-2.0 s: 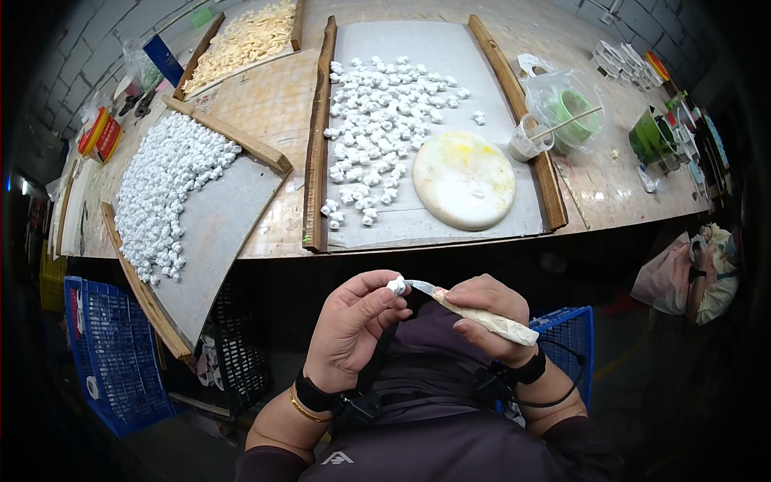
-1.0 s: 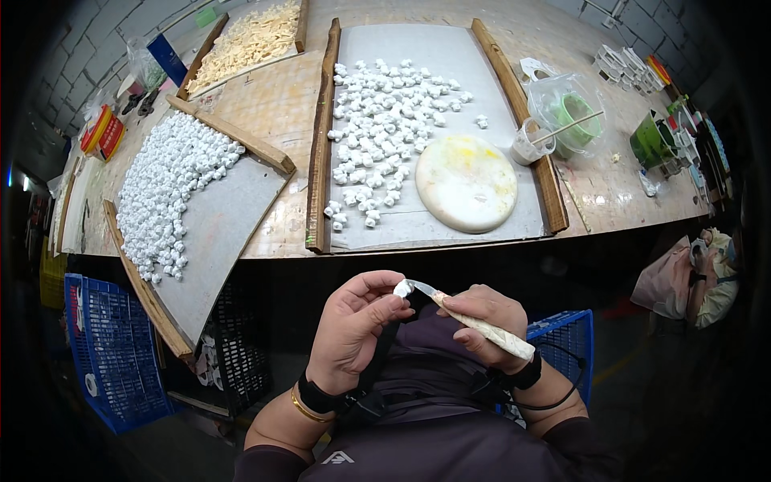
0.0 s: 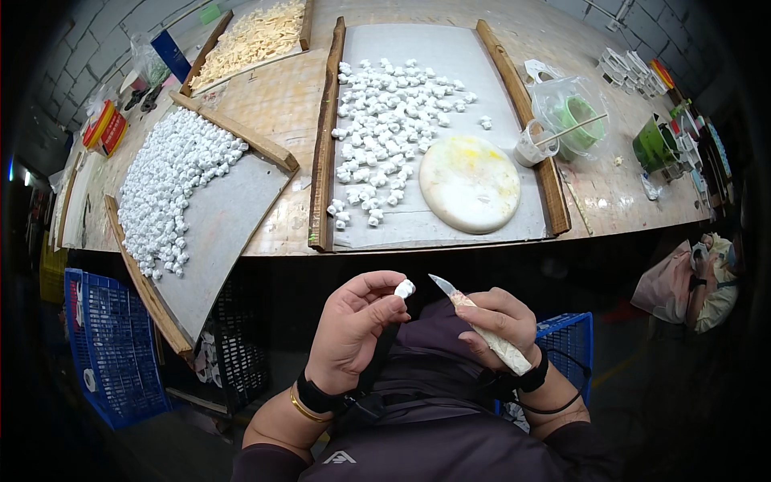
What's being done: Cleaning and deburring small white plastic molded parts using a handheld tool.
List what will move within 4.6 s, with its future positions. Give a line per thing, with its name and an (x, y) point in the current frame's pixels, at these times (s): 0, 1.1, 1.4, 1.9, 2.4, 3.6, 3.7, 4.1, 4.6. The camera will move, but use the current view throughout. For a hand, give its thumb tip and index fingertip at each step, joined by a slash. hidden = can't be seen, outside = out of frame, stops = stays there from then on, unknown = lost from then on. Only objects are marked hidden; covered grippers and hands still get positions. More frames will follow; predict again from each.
deburring knife with tape-wrapped handle: (481, 325) (466, 133) (446, 66) (458, 60) (425, 40) (523, 162) (517, 166) (503, 188) (463, 244)
handful of white molded parts: hidden hidden hidden hidden hidden (152, 197) (157, 205) (164, 215) (189, 224)
left hand: (397, 300)/(399, 277) (283, 247)/(284, 232) (203, 235)/(201, 227) (173, 232)/(168, 225) (194, 255)/(186, 246) (163, 188)/(159, 192) (148, 190)/(148, 194) (151, 204)/(158, 206) (177, 205)/(189, 189)
right hand: (456, 333)/(459, 312) (446, 144)/(446, 134) (451, 67)/(442, 62) (456, 59)/(455, 53) (415, 52)/(407, 38) (508, 171)/(504, 154) (504, 174)/(499, 159) (493, 194)/(486, 183) (439, 252)/(425, 238)

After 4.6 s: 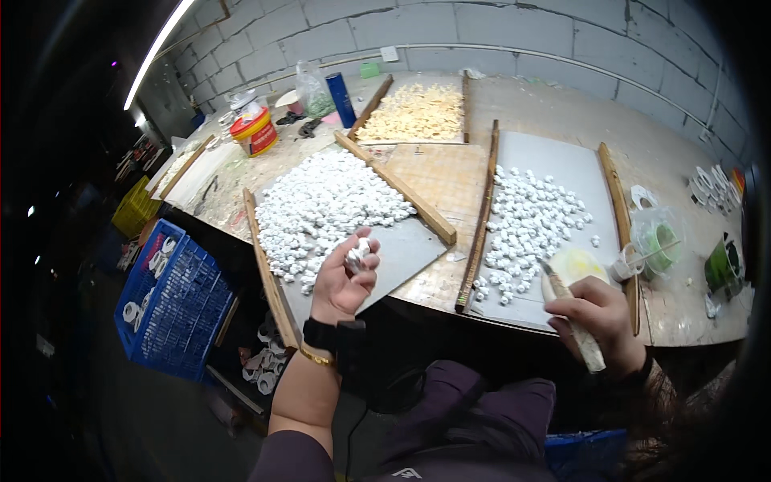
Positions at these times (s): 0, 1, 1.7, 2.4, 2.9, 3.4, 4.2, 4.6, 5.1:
deburring knife with tape-wrapped handle: (573, 316) (550, 355) (603, 337) (600, 331) (585, 360) (575, 371) (578, 373) (570, 378) (565, 380)
handful of white molded parts: (357, 255) (505, 374) (507, 363) (512, 358) (512, 362) (513, 363) (514, 355) stops
small white molded part: hidden (527, 355) (524, 345) (529, 339) stops
left hand: (352, 237)/(365, 229) (515, 348)/(529, 356) (517, 344)/(529, 344) (521, 338)/(531, 341) stops
right hand: (557, 321)/(556, 308) (535, 362)/(541, 347) (588, 332)/(597, 319) (590, 324)/(589, 318) (575, 367)/(572, 349) (556, 380)/(563, 356) (558, 382)/(566, 363) (552, 382)/(561, 363) (551, 381)/(557, 365)

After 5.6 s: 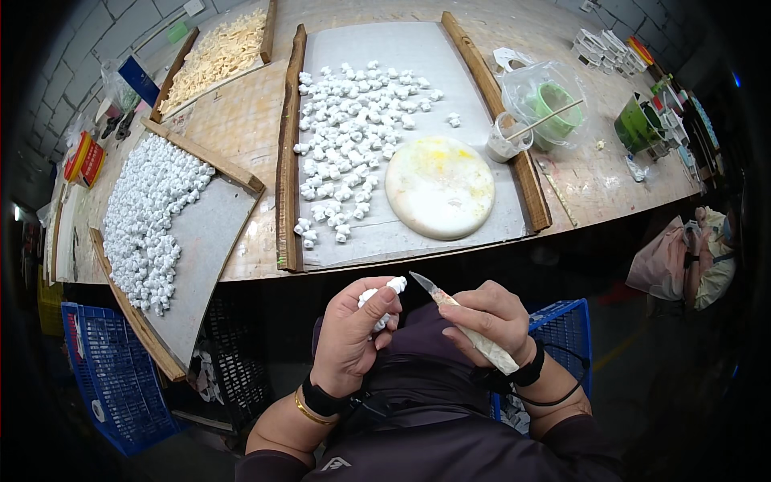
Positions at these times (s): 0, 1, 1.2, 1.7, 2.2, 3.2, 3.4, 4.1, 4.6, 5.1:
deburring knife with tape-wrapped handle: (465, 322) (459, 325) (465, 316) (463, 323) (458, 334) (456, 304) (465, 300) (490, 248) (443, 115) (443, 103)
handful of white molded parts: (377, 312) (377, 313) (377, 312) (376, 313) (379, 320) (380, 311) (381, 314) (364, 325) (350, 324) (337, 323)
small white molded part: (397, 286) (399, 286) (399, 286) (399, 288) (399, 289) (417, 300) (423, 299) (446, 251) hidden hidden
right hand: (447, 325)/(444, 309) (443, 326)/(439, 315) (446, 319)/(441, 309) (434, 335)/(438, 307) (432, 350)/(433, 324) (436, 309)/(434, 295) (438, 305)/(439, 290) (458, 255)/(460, 238) (440, 123)/(435, 117) (423, 113)/(421, 106)

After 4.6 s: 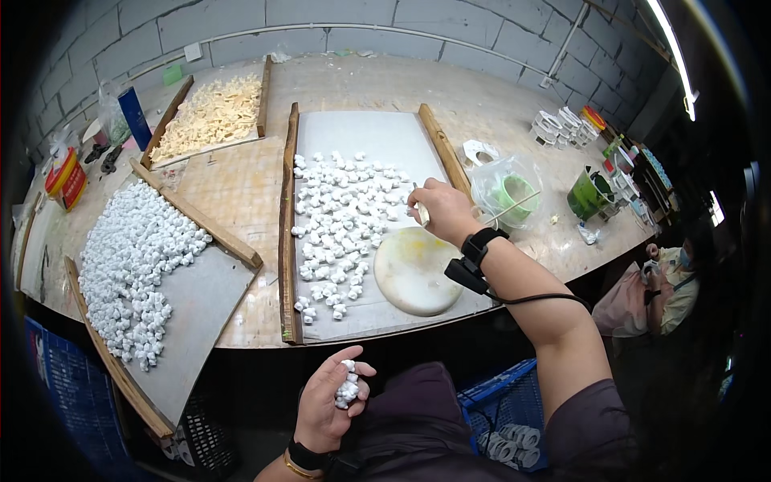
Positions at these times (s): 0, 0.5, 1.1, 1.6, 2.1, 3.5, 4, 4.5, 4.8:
deburring knife with tape-wrapped handle: (422, 208) (429, 204) (401, 376) (415, 373) (456, 342) (477, 315) (460, 368) stops
handful of white molded parts: (348, 388) (341, 387) (364, 390) (367, 385) (376, 392) (371, 383) (377, 391) stops
small white molded part: hidden (340, 360) (382, 378) (387, 368) (383, 364) (381, 356) (390, 361) stops
left hand: (340, 364)/(357, 352) (343, 365)/(345, 350) (398, 390)/(392, 367) (392, 381)/(392, 358) (384, 370)/(380, 352) (379, 361)/(382, 349) (385, 366)/(390, 356) stops
right hand: (419, 215)/(415, 210) (412, 211)/(410, 205) (403, 389)/(385, 380) (407, 388)/(396, 374) (459, 340)/(435, 328) (480, 311)/(462, 307) (450, 382)/(441, 363) stops

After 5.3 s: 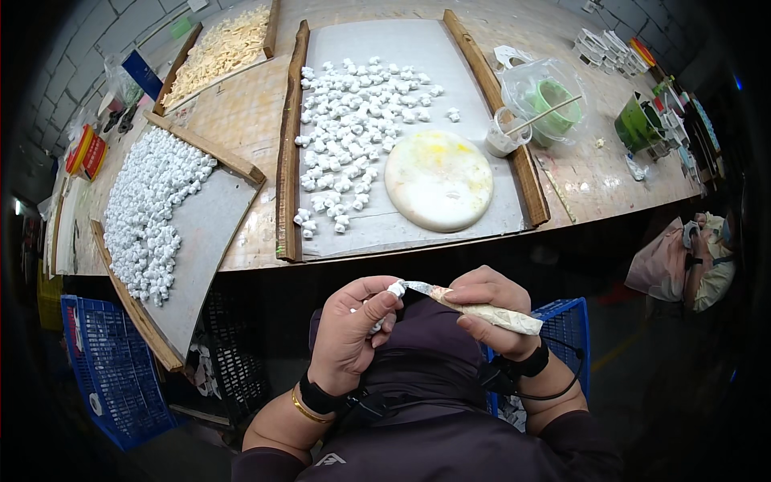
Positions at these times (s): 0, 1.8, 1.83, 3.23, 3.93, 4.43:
handful of white molded parts: (373, 324) (366, 311) (368, 309) (375, 323) stops
right hand: (460, 323)/(451, 298) (470, 319)/(466, 293) (470, 317)/(467, 291) (462, 323)/(455, 296) (465, 322)/(459, 295) (456, 326)/(451, 300)

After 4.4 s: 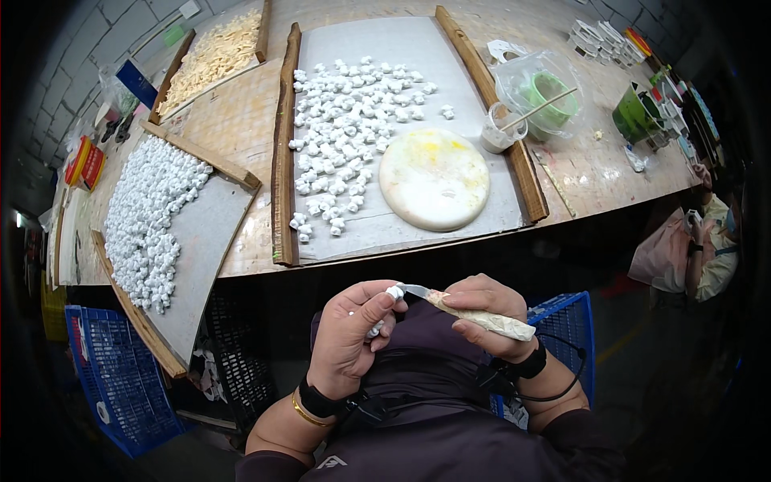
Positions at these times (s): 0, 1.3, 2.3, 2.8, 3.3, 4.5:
deburring knife with tape-wrapped handle: (466, 312) (423, 301) (427, 86) (382, 281) (390, 278) (396, 289)
handful of white molded parts: (375, 329) (365, 309) (342, 305) (357, 308) (368, 323) (362, 325)
left hand: (387, 294)/(397, 287) (392, 301)/(396, 295) (325, 277)/(353, 259) (337, 278)/(372, 265) (359, 284)/(381, 281) (380, 306)/(390, 293)
right hand: (454, 327)/(448, 301) (417, 305)/(400, 289) (405, 94)/(398, 84) (370, 307)/(357, 289) (384, 299)/(373, 283) (392, 317)/(378, 295)

